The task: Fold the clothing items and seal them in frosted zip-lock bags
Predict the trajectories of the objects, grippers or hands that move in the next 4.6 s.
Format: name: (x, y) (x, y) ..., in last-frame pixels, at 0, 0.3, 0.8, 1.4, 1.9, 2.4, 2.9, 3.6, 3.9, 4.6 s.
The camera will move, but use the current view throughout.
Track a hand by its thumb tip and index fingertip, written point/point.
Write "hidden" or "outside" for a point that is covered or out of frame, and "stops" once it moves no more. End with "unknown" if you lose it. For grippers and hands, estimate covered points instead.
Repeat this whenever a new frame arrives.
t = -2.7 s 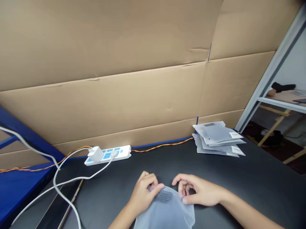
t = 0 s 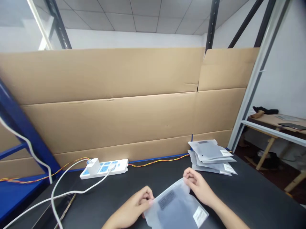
frosted zip-lock bag: (176, 207) (164, 209) (204, 145) (210, 147) stops
left hand: (155, 203)/(153, 204) (157, 197)/(158, 199) (155, 191)/(156, 196) (154, 189)/(157, 177) (154, 188)/(157, 175) (155, 188)/(157, 175) (155, 188)/(157, 176) (154, 188)/(157, 176) stops
right hand: (184, 178)/(186, 179) (175, 226)/(166, 200) (213, 153)/(205, 141) (176, 182)/(170, 174) (170, 184)/(165, 171) (172, 183)/(167, 171) unknown

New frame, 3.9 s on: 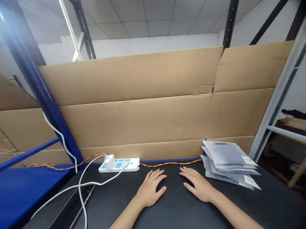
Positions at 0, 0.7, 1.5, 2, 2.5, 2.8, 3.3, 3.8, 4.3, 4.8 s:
frosted zip-lock bag: (227, 154) (227, 154) (227, 154) (224, 154) (203, 158) (168, 204) outside outside (168, 218) (173, 219)
left hand: (165, 188)/(168, 178) (164, 187)/(167, 178) (163, 187)/(167, 179) (164, 188)/(167, 180) (162, 179)/(167, 175) (165, 182)/(170, 178) (174, 196)/(172, 190) (176, 203)/(172, 209) (158, 176)/(157, 182) (161, 178)/(161, 185)
right hand: (186, 185)/(180, 175) (187, 185)/(181, 175) (190, 187)/(184, 177) (227, 166)/(220, 156) (216, 168)/(209, 161) (177, 219)/(171, 205) (179, 199)/(181, 203) (177, 201)/(182, 210) (187, 206)/(197, 213) (186, 197)/(181, 196)

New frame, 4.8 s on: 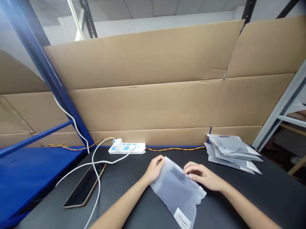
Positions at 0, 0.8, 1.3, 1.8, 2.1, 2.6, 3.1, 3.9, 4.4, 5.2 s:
frosted zip-lock bag: (178, 190) (178, 197) (178, 200) (179, 201) (136, 191) (124, 176) stops
navy blue garment: hidden hidden hidden (192, 168) (203, 180) (191, 180) (189, 182) (185, 184) (188, 218) (181, 196)
left hand: (166, 159)/(165, 165) (168, 162)/(169, 167) (173, 167)/(174, 164) (178, 204)/(177, 167) (136, 183)/(137, 164) (202, 198)/(198, 180) (164, 185)/(170, 172) (157, 178)/(159, 174) (153, 228)/(155, 220) (162, 161)/(161, 163)
right hand: (189, 174)/(184, 174) (185, 175)/(183, 173) (180, 196)/(174, 176) (197, 166)/(194, 159) (208, 174)/(203, 168) (197, 175)/(193, 171) (207, 177)/(202, 172) (214, 178)/(216, 178) outside (198, 160)/(196, 159)

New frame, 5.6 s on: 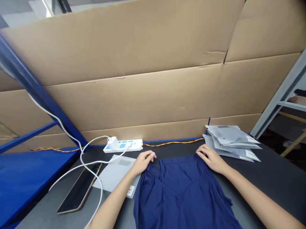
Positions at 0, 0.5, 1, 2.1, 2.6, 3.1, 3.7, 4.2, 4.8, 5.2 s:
navy blue garment: (182, 194) (183, 196) (182, 196) (185, 200) (189, 215) (186, 209) (181, 197) (192, 196) (203, 193) (216, 196)
left hand: (155, 153)/(156, 158) (152, 149)/(154, 155) (152, 149)/(154, 155) (162, 161)/(161, 158) (160, 215)/(165, 214) (136, 217)/(139, 220) (130, 207)/(128, 201) (181, 208)/(187, 190) (187, 202)/(190, 197) (216, 228)/(218, 200)
right hand: (198, 152)/(196, 155) (199, 150)/(197, 153) (199, 151)/(197, 154) (198, 157)/(198, 157) (232, 211)/(227, 209) (243, 225)/(232, 210) outside/(148, 227) outside/(182, 225) outside/(185, 213) unknown

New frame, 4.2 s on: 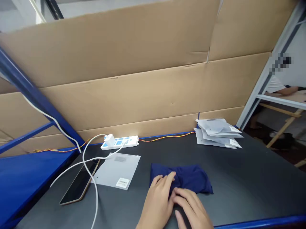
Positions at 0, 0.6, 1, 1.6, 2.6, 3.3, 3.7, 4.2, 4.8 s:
frosted zip-lock bag: (117, 170) (117, 170) (117, 170) (137, 185) (168, 189) (170, 195) (170, 197) (172, 194) (173, 191)
navy blue garment: (181, 179) (190, 176) (199, 177) (207, 176) (175, 158) (180, 171) (181, 182) hidden hidden
left hand: (171, 190)/(176, 174) (176, 183)/(178, 179) (199, 201)/(201, 179) (140, 171)/(143, 160) (165, 168)/(164, 170) (171, 177)/(165, 172) (172, 179)/(172, 170) (167, 173)/(164, 176) (165, 169)/(162, 175)
right hand: (179, 210)/(171, 202) (181, 215)/(175, 194) unknown

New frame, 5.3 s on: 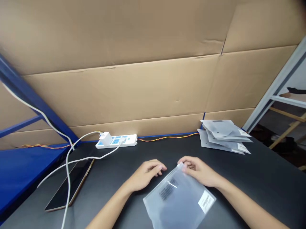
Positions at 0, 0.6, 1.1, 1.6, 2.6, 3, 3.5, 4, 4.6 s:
frosted zip-lock bag: (179, 200) (173, 196) (151, 186) (116, 163) stops
frosted zip-lock bag: (224, 130) (224, 130) (224, 130) (224, 130) (190, 192) (192, 198) (164, 179) (175, 190) (175, 192)
left hand: (164, 169)/(167, 175) (167, 174)/(160, 181) (164, 178)/(166, 165) (131, 158)/(132, 151) (164, 177)/(164, 179) (167, 175)/(166, 179) (144, 154)/(144, 159) (156, 161)/(157, 166) (158, 162)/(159, 167)
right hand: (180, 170)/(179, 170) (180, 160)/(184, 167) (181, 168)/(175, 159) (210, 143)/(207, 142) (189, 212)/(184, 209) (170, 174)/(170, 177) (185, 167)/(190, 173) (185, 174)/(180, 171) (185, 184)/(179, 179)

